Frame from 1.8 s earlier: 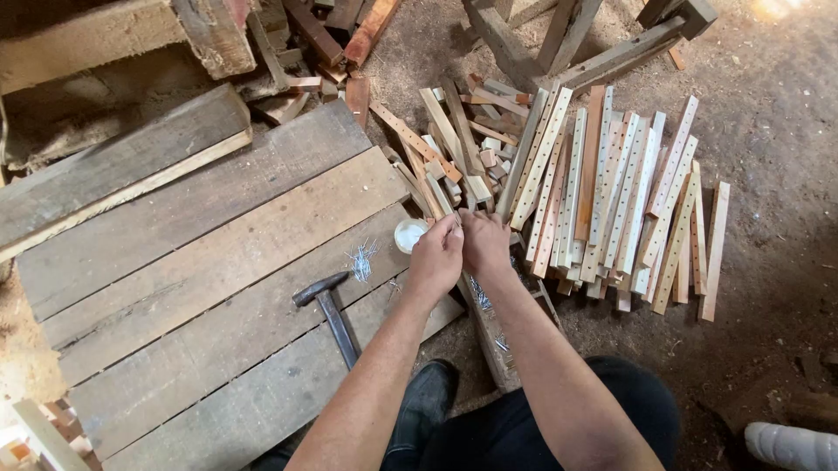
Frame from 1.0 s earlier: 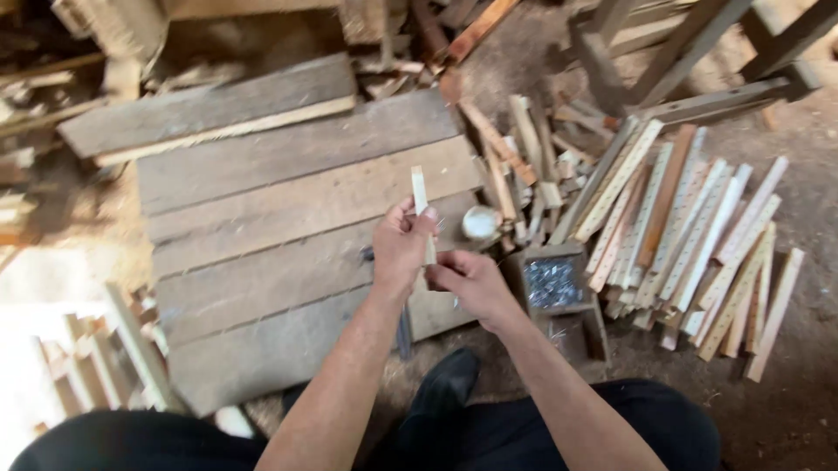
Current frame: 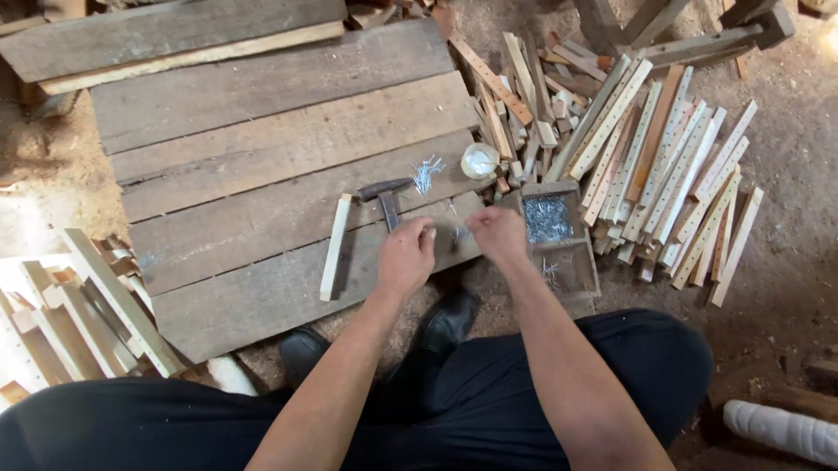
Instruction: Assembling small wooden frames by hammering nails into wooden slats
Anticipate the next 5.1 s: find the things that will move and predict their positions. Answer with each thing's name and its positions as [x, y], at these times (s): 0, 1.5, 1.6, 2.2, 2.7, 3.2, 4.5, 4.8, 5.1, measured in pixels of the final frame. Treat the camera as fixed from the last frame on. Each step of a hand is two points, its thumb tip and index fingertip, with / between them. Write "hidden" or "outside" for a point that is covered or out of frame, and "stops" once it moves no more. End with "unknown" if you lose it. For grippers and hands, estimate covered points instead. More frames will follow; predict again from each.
dark metal hammer: [390, 212] [390, 212] [390, 212] [394, 214] [378, 189] [363, 197] [349, 196] [346, 192] [344, 199]
left hand: [434, 233]/[432, 225] [333, 215]/[342, 214] [325, 208]/[329, 210] [338, 207]/[340, 206] [350, 206]/[350, 205] [343, 208]/[344, 206] [348, 213]/[347, 209] [345, 212]/[346, 211] [343, 218]/[343, 219]
right hand: [469, 227]/[468, 223] [369, 216]/[378, 205] [377, 225]/[397, 214] [392, 235]/[407, 233] [390, 220]/[392, 201] [381, 225]/[374, 200] [371, 232]/[358, 201] [369, 230]/[359, 198] [367, 232]/[351, 202]

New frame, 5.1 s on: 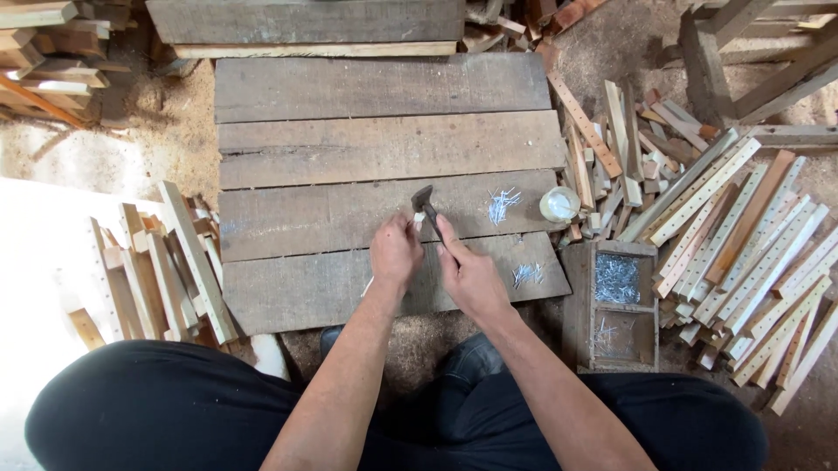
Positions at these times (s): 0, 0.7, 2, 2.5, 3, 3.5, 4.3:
dark metal hammer: [431, 216] [454, 220] [468, 246] [468, 246] [463, 231] [451, 225] [445, 233]
left hand: [412, 230]/[411, 230] [416, 229]/[414, 221] [465, 213]/[464, 205] [423, 222]/[426, 220] [412, 222]/[415, 220] [413, 226]/[416, 222] [413, 229]/[416, 216]
right hand: [443, 253]/[435, 220] [452, 252]/[461, 223] [471, 208]/[467, 203] [452, 229]/[462, 222] [448, 261]/[462, 259] [451, 256]/[449, 264] [452, 261]/[444, 258]

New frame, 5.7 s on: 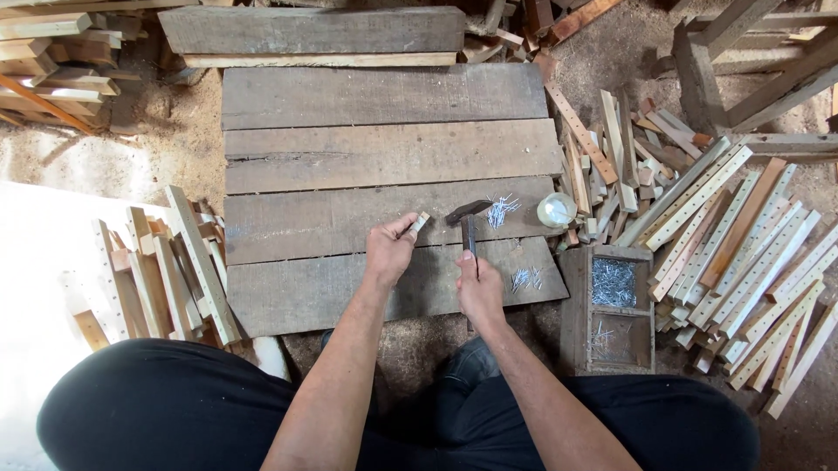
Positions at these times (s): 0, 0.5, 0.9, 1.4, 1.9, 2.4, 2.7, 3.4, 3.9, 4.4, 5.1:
dark metal hammer: [469, 235] [466, 233] [456, 233] [445, 230] [452, 229] [444, 237] [436, 234] [442, 233] [466, 245] stops
pale wooden slat with small block: [397, 249] [397, 253] [396, 250] [393, 253] [395, 251] [395, 254] [394, 254] [396, 253] [395, 239] [403, 241] [380, 250]
left hand: [413, 231]/[417, 215] [415, 236]/[425, 220] [414, 236]/[420, 220] [416, 240]/[419, 224] [416, 241]/[421, 227] [415, 236]/[417, 219] [416, 232]/[413, 213] [412, 233]/[405, 211] [384, 223]/[366, 212] [424, 256]/[437, 246] [498, 281]/[500, 270]
right hand: [468, 253]/[456, 267] [462, 254]/[451, 268] [451, 258]/[449, 275] [451, 257]/[435, 265] [456, 251]/[446, 264] [450, 253]/[442, 269] [443, 256]/[441, 278] [444, 252]/[452, 272] [448, 258]/[452, 254] [446, 259]/[448, 244] [526, 282]/[528, 280]

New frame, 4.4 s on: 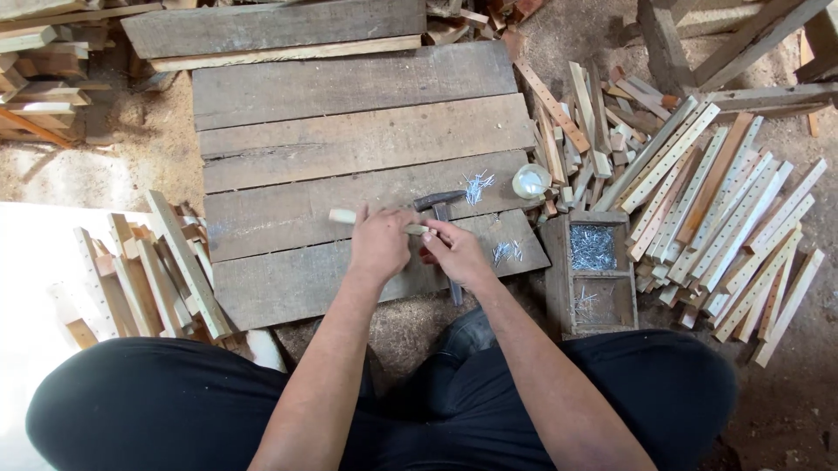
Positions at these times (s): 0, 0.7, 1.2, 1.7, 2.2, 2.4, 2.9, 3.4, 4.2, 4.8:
dark metal hammer: [444, 220] [444, 220] [444, 220] [444, 220] [444, 220] [444, 220] [444, 220] [444, 220] [445, 218] [408, 213]
pale wooden slat with small block: [381, 222] [360, 234] [360, 234] [360, 234] [360, 234] [359, 230] [375, 254] [365, 243] [361, 238] [359, 238]
left hand: [402, 235]/[416, 225] [478, 255]/[480, 244] [469, 253]/[475, 244] [443, 236]/[446, 233] [413, 231]/[416, 233] [385, 207]/[389, 209] [385, 212]/[384, 213] [377, 214]/[377, 218] [388, 214]/[389, 211] [387, 216]/[389, 214]
right hand: [423, 236]/[425, 221] [507, 254]/[509, 252] [497, 244]/[495, 243] [459, 227]/[456, 218] [423, 237]/[429, 216] [431, 244]/[453, 234] [415, 246]/[421, 226] [405, 230]/[406, 206] [441, 233]/[441, 245] [423, 244]/[418, 216]

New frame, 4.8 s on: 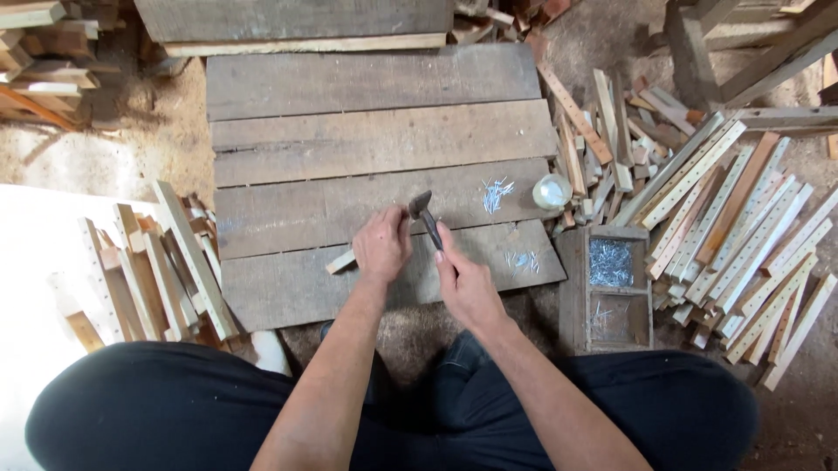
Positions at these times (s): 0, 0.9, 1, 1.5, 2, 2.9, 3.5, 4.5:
dark metal hammer: [429, 222] [427, 224] [425, 225] [427, 226] [434, 221] [451, 242] stops
left hand: [402, 221]/[404, 218] [408, 222]/[404, 223] [405, 222]/[403, 223] [405, 230]/[404, 218] [406, 233]/[405, 221] [448, 235]/[445, 219] [456, 251]/[458, 244] [452, 238]/[454, 233]
right hand: [443, 256]/[439, 226] [437, 257]/[436, 224] [435, 257]/[434, 224] [431, 253]/[433, 238] [439, 249]/[439, 257] [496, 245]/[494, 248] [486, 216]/[485, 216] [499, 199]/[498, 203]

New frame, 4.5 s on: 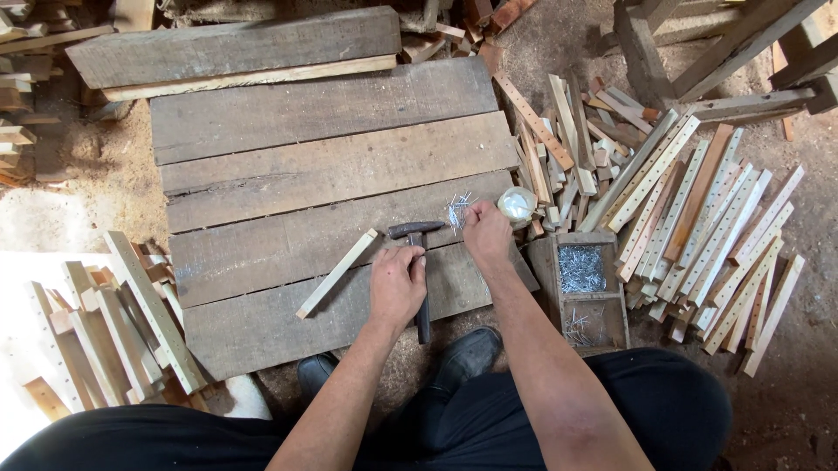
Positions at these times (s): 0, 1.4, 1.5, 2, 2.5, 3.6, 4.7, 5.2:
dark metal hammer: [418, 249] [418, 249] [418, 249] [418, 249] [418, 249] [401, 238] [389, 254] [387, 269]
left hand: [420, 261]/[423, 255] [407, 248]/[411, 245] [407, 249]/[410, 247] [406, 246]/[402, 231] [404, 256]/[406, 256] [361, 249]/[366, 245] [365, 255]/[362, 241] [362, 259]/[361, 254]
right hand: [467, 212]/[467, 216] [416, 247]/[414, 226] [415, 248]/[414, 226] [403, 251]/[405, 239] [409, 259]/[400, 238] [403, 278]/[404, 278] [404, 289]/[409, 306] [405, 296]/[409, 302]

